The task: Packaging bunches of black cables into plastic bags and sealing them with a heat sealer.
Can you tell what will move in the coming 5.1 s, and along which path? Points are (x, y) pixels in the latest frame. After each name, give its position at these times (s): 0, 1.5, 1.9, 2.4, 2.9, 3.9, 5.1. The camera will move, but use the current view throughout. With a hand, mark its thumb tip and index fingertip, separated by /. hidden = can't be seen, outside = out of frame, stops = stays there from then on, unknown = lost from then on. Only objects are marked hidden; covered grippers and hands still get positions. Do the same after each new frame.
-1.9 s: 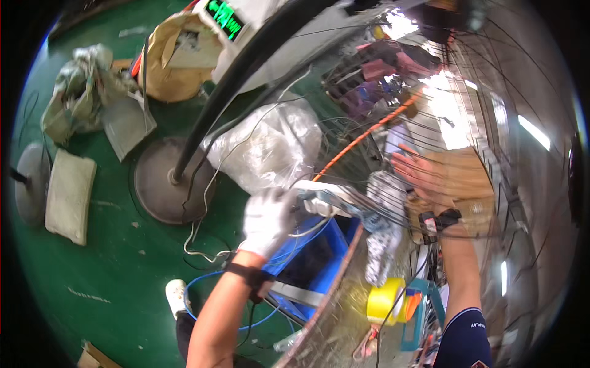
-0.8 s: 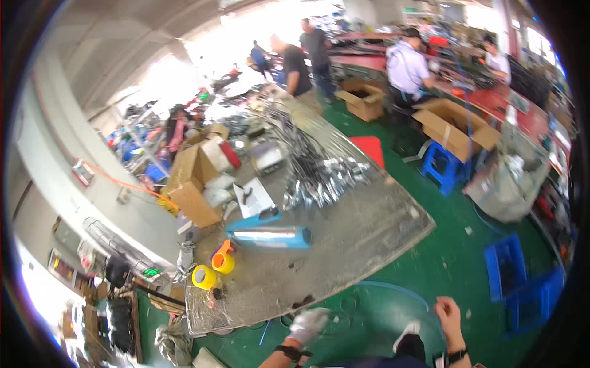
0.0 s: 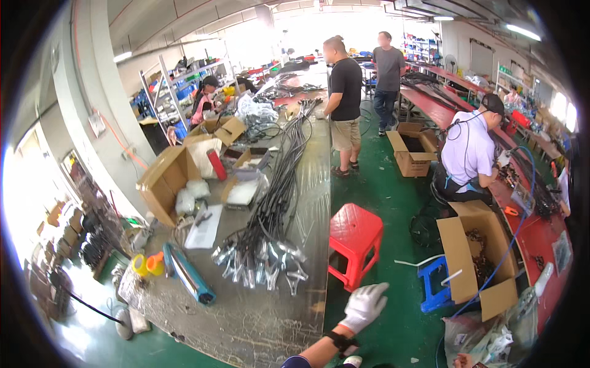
black cable with metal clamp: hidden (264, 129) (264, 129) (259, 135) (262, 143) (286, 145) (284, 162)
pair of wooden wire brushes: hidden (289, 114) (289, 114) (284, 124) (289, 127) (290, 140) (297, 141)
left hand: (384, 298)/(385, 284) (333, 157)/(328, 157) (292, 138)/(286, 139) (270, 142)/(266, 151) (269, 148)/(265, 156) (300, 140)/(293, 142) (321, 228)/(317, 236)
right hand: (455, 362)/(454, 359) (369, 140)/(365, 139) (329, 135)/(325, 133) (288, 129)/(288, 126) (292, 135)/(290, 127) (302, 139)/(290, 142) (240, 143)/(239, 145)

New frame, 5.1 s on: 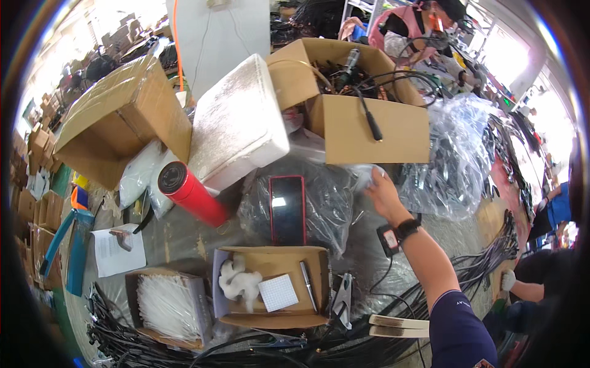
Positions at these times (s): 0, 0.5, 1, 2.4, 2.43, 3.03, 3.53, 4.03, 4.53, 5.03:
stack of clear plastic bags: (360, 173) (424, 263) (411, 299) (419, 299) (418, 298) (412, 297) (425, 298) (409, 296) (381, 217) (370, 202)
clear plastic bag: hidden hidden hidden (353, 293) (360, 288) (360, 288) (360, 275) (328, 321) (273, 352) outside
clear plastic bag: hidden hidden hidden (450, 261) (450, 261) (450, 261) (468, 243) (346, 316) (285, 342) (279, 357)
left hand: outside outside (381, 339)/(378, 339) (298, 331)/(278, 319) (299, 336)/(274, 322) (388, 332)/(382, 307) (366, 317)/(362, 311) (331, 347)/(321, 337) outside/(263, 367) outside
right hand: (369, 168)/(364, 168) (457, 269)/(455, 263) (435, 331)/(432, 323) (401, 338)/(408, 307) (400, 336)/(407, 306) (428, 298)/(440, 274) (453, 281)/(446, 279) (425, 296)/(439, 268) (406, 203)/(402, 188) (366, 182)/(373, 159)

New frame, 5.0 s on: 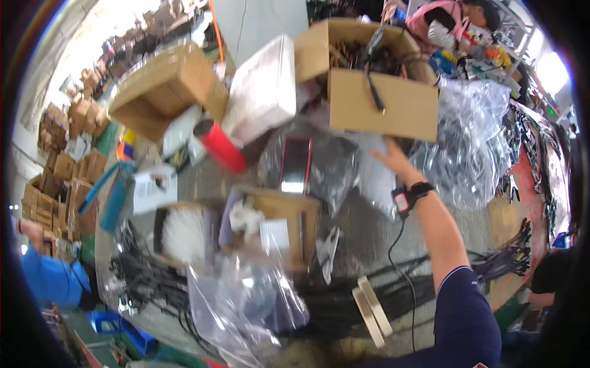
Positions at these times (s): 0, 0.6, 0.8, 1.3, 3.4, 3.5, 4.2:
pair of wooden wire brushes: (372, 311) (366, 299) (364, 295) (285, 261) (118, 240) (115, 239) (101, 276)
clear plastic bag: (244, 304) (169, 367) outside hidden (104, 287) (103, 287) (105, 282)
clear plastic bag: (258, 294) (173, 349) outside hidden (101, 287) stops
left hand: (261, 322)/(246, 317) outside outside outside (98, 286)/(100, 283) (98, 286)/(100, 282) (108, 281)/(113, 281)
right hand: (371, 154)/(384, 135) (372, 318)/(382, 296) (377, 307)/(382, 290) (280, 277)/(300, 264) (126, 254)/(129, 239) (123, 253)/(125, 239) (103, 293)/(111, 281)

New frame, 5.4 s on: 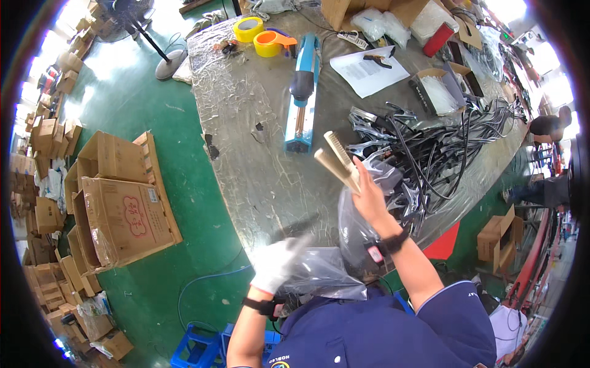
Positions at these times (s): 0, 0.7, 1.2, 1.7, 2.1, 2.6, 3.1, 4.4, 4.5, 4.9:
black cable with metal clamp: (438, 156) (438, 156) (438, 156) (438, 156) (438, 156) (438, 156) (438, 156) (438, 156) (438, 156) (404, 163)
pair of wooden wire brushes: (338, 164) (336, 189) (333, 186) (333, 186) (333, 186) (333, 186) (330, 184) (358, 195) stops
clear plastic bag: (318, 273) (316, 236) (286, 237) (278, 251) (279, 257) (312, 215) (317, 203) (360, 205) stops
clear plastic bag: (367, 212) (341, 156) stops
left hand: (296, 256)/(309, 237) (304, 212)/(306, 200) (262, 251)/(264, 245) (270, 259)/(278, 255) (259, 252)/(238, 237) (297, 196)/(298, 183) (311, 196)/(290, 170) (383, 190)/(374, 144) (383, 213)/(383, 176) (378, 245)/(387, 234)
right hand: (356, 192)/(358, 160) (340, 219)/(347, 188) (321, 249)/(322, 213) (295, 231)/(293, 224) (302, 235)/(291, 220) (330, 214)/(335, 197) (337, 218)/(339, 197) (472, 166)/(465, 156) (447, 202)/(440, 192) (396, 168)/(395, 157)

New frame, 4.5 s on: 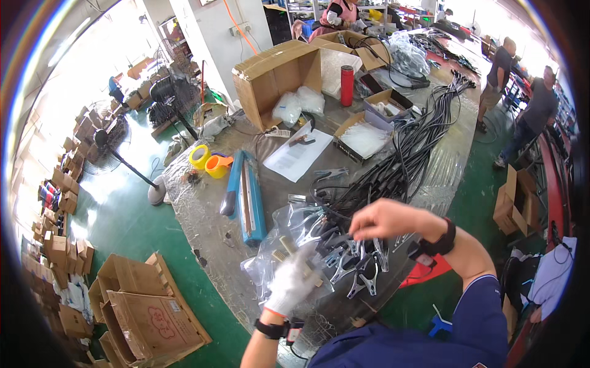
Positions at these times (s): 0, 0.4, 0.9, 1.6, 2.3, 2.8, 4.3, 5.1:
black cable with metal clamp: (364, 207) (345, 218) (330, 118) (257, 141) (265, 223) (298, 241) (244, 263) (258, 286)
left hand: (320, 270)/(307, 244) (344, 294)/(349, 282) (341, 268)/(349, 256) (259, 237)/(269, 227) (222, 299)/(236, 309) unknown
right hand: (356, 242)/(352, 236) (342, 225)/(341, 215) (356, 117)/(355, 118) (317, 100)/(308, 105) (310, 171)/(295, 168) (334, 202)/(325, 200) (242, 247)/(245, 235) (287, 256)/(279, 243)

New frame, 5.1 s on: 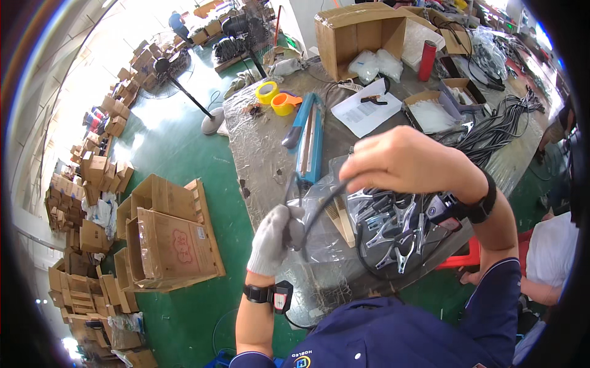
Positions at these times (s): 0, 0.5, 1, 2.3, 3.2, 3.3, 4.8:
black cable with metal clamp: (313, 216) (312, 208) (313, 213) (305, 288) (321, 286) stops
clear plastic bag: (324, 241) (324, 241) (324, 241) (324, 241) (324, 241) (324, 241) (268, 193)
left hand: (279, 207)/(299, 215) (287, 218)/(306, 222) (264, 245)/(285, 255) (303, 315)/(305, 316) (310, 292)/(299, 271) (313, 289)/(301, 269) (317, 249)/(314, 234)
right hand: (357, 191)/(350, 176) (323, 147)/(325, 132) (356, 138)/(347, 127) (342, 259)/(344, 243) (345, 275)/(342, 262) (344, 276)/(340, 263) (324, 238)/(325, 238)

